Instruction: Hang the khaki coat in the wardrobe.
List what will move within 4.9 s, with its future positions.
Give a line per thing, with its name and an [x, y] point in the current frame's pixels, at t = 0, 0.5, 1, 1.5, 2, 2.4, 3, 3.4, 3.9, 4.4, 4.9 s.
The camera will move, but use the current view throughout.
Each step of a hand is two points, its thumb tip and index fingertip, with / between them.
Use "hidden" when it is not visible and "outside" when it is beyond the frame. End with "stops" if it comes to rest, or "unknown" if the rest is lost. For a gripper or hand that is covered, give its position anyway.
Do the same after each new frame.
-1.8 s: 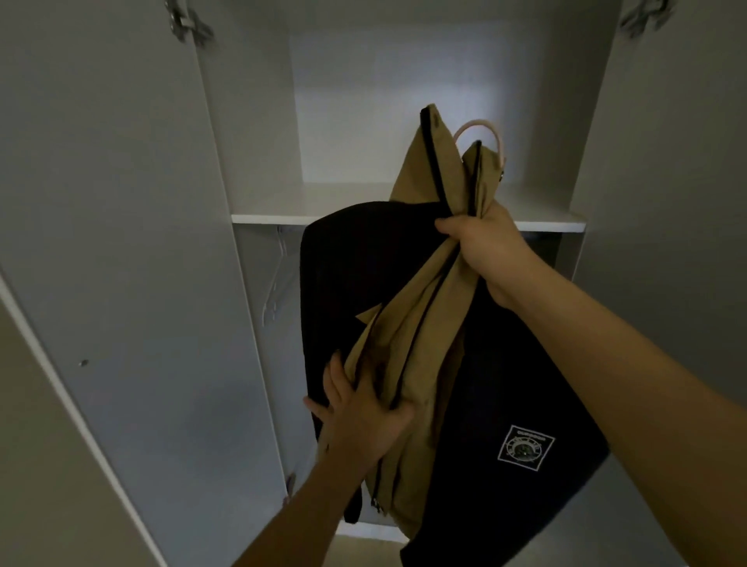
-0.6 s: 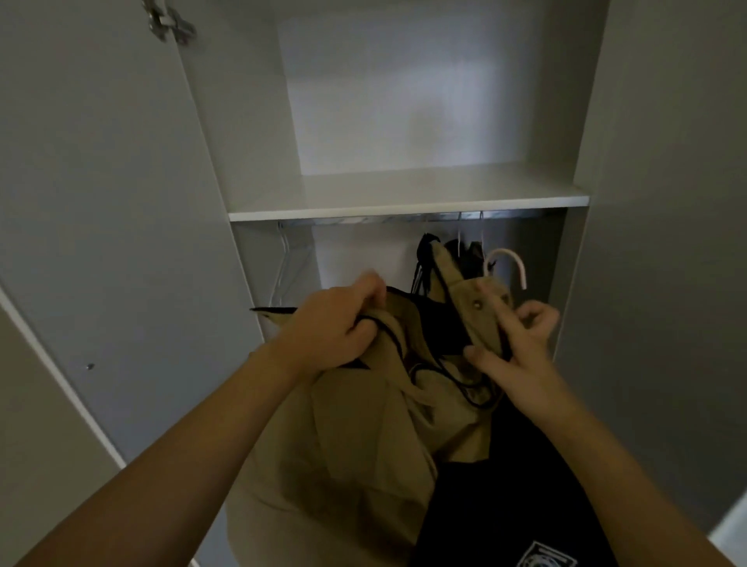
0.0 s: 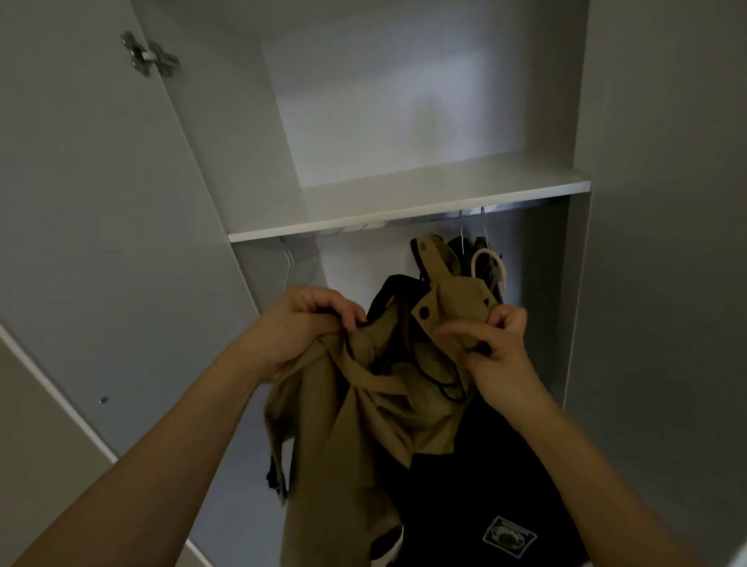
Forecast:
khaki and black coat: [414, 427] [394, 436] [414, 438] [425, 406] [422, 422] [443, 439] [438, 436] [429, 432] [446, 438] [442, 430] [452, 406]
pink clothes hanger: [483, 253] [426, 250] [454, 267] [480, 254] [500, 271] [527, 287] [471, 271] [461, 258] [478, 262] [521, 276] [510, 282]
left hand: [345, 325]/[357, 327] [392, 299]/[380, 286] [355, 392]/[344, 367] [379, 421]/[365, 384] [342, 374]/[360, 369] [345, 356]/[356, 351] [380, 299]/[406, 301] [359, 310]/[385, 317] [389, 298]/[411, 273] [367, 303]/[381, 307] [426, 298]/[434, 313]
right hand: [456, 349]/[434, 331] [393, 369]/[404, 352] [429, 347]/[423, 340] [443, 321]/[442, 314] [456, 334]/[454, 330] [484, 351]/[472, 341] [418, 352]/[433, 314] [440, 328]/[449, 349] [453, 320]/[436, 333] [464, 327]/[459, 341] [465, 351]/[482, 361]

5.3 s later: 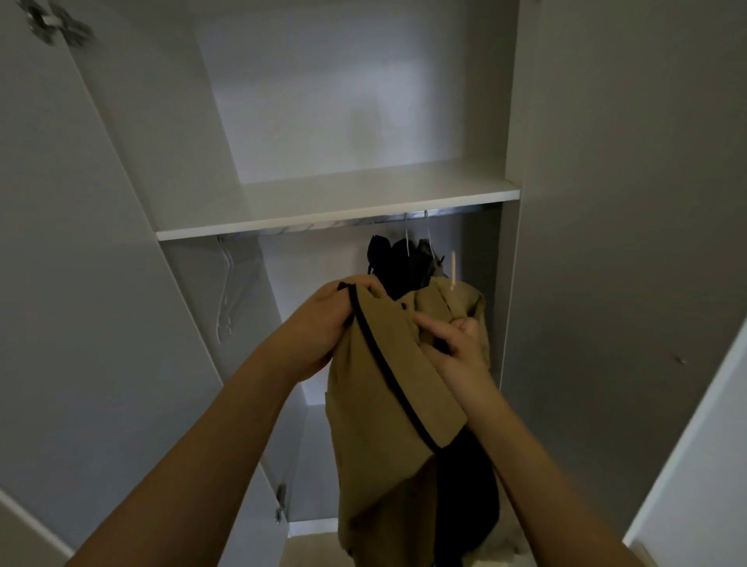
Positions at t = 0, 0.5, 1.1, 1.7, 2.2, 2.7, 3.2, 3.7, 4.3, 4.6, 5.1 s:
khaki and black coat: [409, 421] [394, 429] [425, 453] [448, 469] [446, 475] [444, 478] [449, 483] stops
pink clothes hanger: [454, 267] [439, 265] [476, 278] [496, 285] [489, 292] [482, 285] [492, 281] stops
left hand: [378, 291]/[391, 310] [356, 289]/[359, 312] [336, 343]/[348, 336] [411, 337]/[424, 332] [407, 344]/[415, 334] [414, 361]/[417, 350] [421, 360]/[417, 353] [417, 355]/[413, 349] [414, 357]/[410, 344] [417, 357]/[413, 347] [423, 363]/[417, 355]
right hand: [406, 338]/[403, 311] [408, 332]/[405, 343] [454, 336]/[435, 340] [461, 350]/[445, 357] [450, 361]/[439, 374] [437, 362]/[432, 374] [441, 361]/[437, 377] stops

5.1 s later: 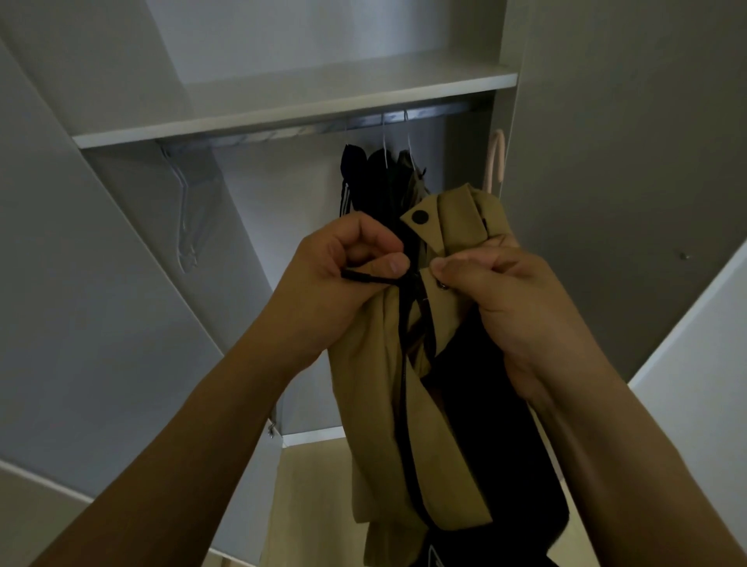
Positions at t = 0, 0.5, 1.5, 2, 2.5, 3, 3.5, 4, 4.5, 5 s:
khaki and black coat: [438, 392] [439, 385] [427, 382] [430, 380] [447, 391] [447, 361] [489, 329] [516, 313] [548, 344] [520, 282]
pink clothes hanger: [496, 150] [510, 159] [492, 163] [473, 154] [456, 152] [476, 65] [502, 42] [550, 4] [474, 173] [442, 94]
left hand: [407, 262]/[400, 254] [415, 298]/[399, 268] [398, 303]/[389, 314] [394, 277]/[378, 302] [365, 267]/[367, 301] [349, 344]/[341, 346] [374, 302]/[378, 302] [430, 258]/[436, 249] [468, 291]/[473, 285] [432, 248]/[438, 192]
right hand: [428, 257]/[426, 273] [437, 246]/[431, 258] [418, 246]/[422, 245] [410, 251]/[408, 271] [427, 275]/[412, 288] [456, 229]/[422, 219] [493, 206]/[469, 194] [544, 194]/[526, 170] [566, 175]/[584, 120] [496, 89]/[498, 89]

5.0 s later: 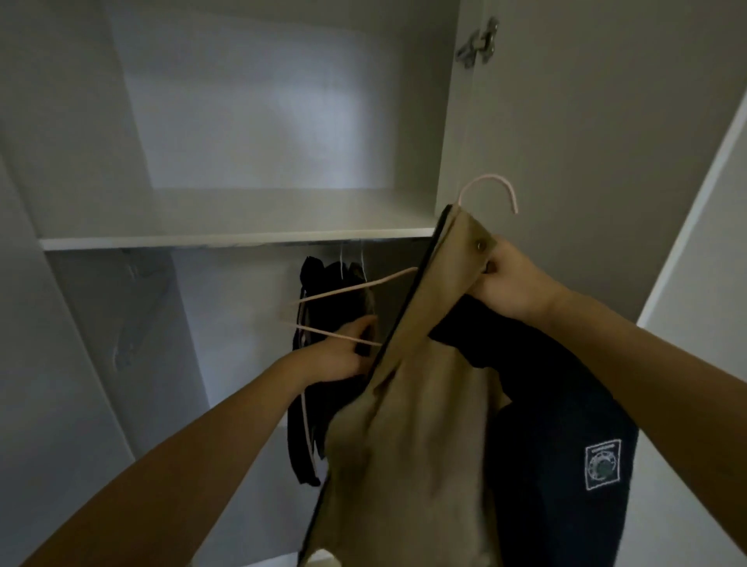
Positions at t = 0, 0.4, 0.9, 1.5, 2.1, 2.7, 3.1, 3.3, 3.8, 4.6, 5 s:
khaki and black coat: [467, 409] [465, 351] [417, 390] [330, 422] [357, 361] [391, 353] [397, 372] [394, 394] [364, 439] [357, 443] [392, 410]
pink clothes hanger: [409, 272] [410, 178] [355, 209] [355, 181] [354, 124] [412, 108] [440, 108] [493, 153] [426, 221] [416, 271] [523, 287]
left hand: [393, 372]/[397, 323] [397, 318]/[399, 307] [280, 338]/[289, 351] [276, 228]/[291, 247] [298, 125]/[307, 132] [323, 342]/[293, 287] [299, 381]/[307, 385] [262, 355]/[265, 358] [314, 321]/[298, 341] [387, 289]/[387, 291] [346, 397]/[332, 329]
right hand: [444, 272]/[447, 278] [468, 169]/[462, 174] [405, 190]/[399, 200] [371, 274]/[349, 279] [314, 226]/[333, 222] [361, 193]/[369, 189] [374, 179]/[375, 193] [448, 205]/[436, 212] [341, 333]/[413, 229] [368, 351]/[366, 325] [457, 309]/[441, 303]

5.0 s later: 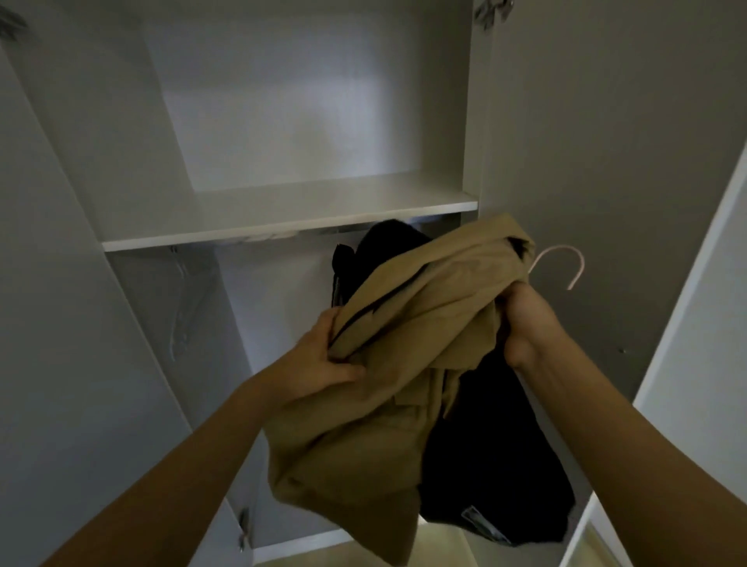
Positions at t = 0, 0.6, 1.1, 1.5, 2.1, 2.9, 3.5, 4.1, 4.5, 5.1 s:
khaki and black coat: [420, 380] [398, 406] [393, 443] [402, 390] [431, 420] [400, 382] [373, 362] [370, 397] [387, 378] [380, 379]
pink clothes hanger: [554, 248] [550, 328] [495, 327] [502, 295] [500, 288] [466, 332] [440, 342] [438, 355] [445, 363] [443, 353]
left hand: [373, 367]/[358, 304] [394, 293]/[384, 296] [340, 378]/[349, 370] [329, 310]/[338, 287] [411, 323]/[429, 308] [371, 302]/[375, 316] [320, 287]/[315, 266] [353, 269]/[362, 255] [346, 280]/[326, 274] [311, 303]/[311, 277]
right hand: [483, 276]/[466, 271] [492, 318]/[475, 318] [465, 333]/[463, 333] [459, 318]/[505, 283] [467, 333]/[463, 319] [406, 298]/[411, 279] [354, 280]/[367, 299] [356, 336]/[347, 308] [382, 297]/[383, 294] [404, 287]/[401, 293]

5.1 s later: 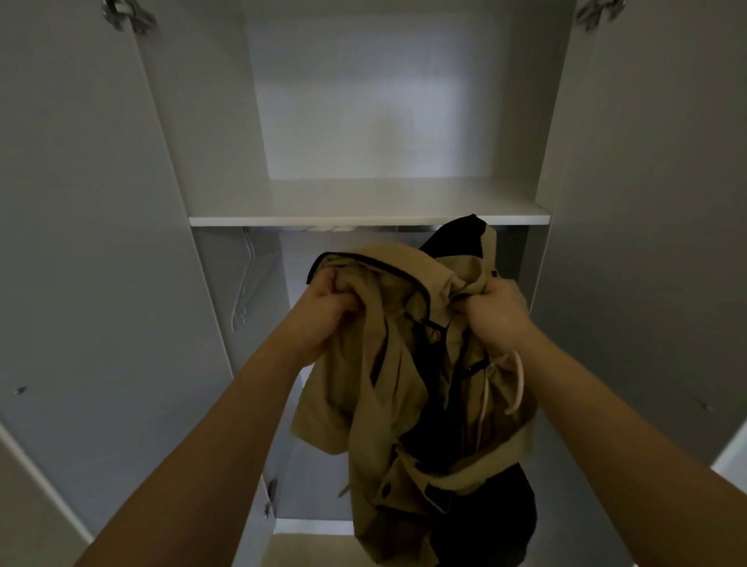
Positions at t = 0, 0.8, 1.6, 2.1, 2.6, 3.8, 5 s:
khaki and black coat: [420, 386] [429, 399] [440, 433] [448, 426] [418, 442] [431, 459] [422, 494]
pink clothes hanger: [490, 372] [489, 407] [520, 399] [529, 403] [506, 419] [502, 451] [504, 497]
left hand: [363, 300]/[367, 275] [383, 286]/[378, 297] [420, 349]/[437, 349] [412, 314]/[430, 326] [361, 303]/[374, 312] [371, 366]/[382, 328] [353, 394]/[377, 346]
right hand: [458, 297]/[453, 303] [451, 328]/[446, 334] [483, 321]/[477, 296] [502, 300]/[475, 303] [405, 338]/[409, 369] [406, 367]/[410, 386] [394, 408]/[419, 430]

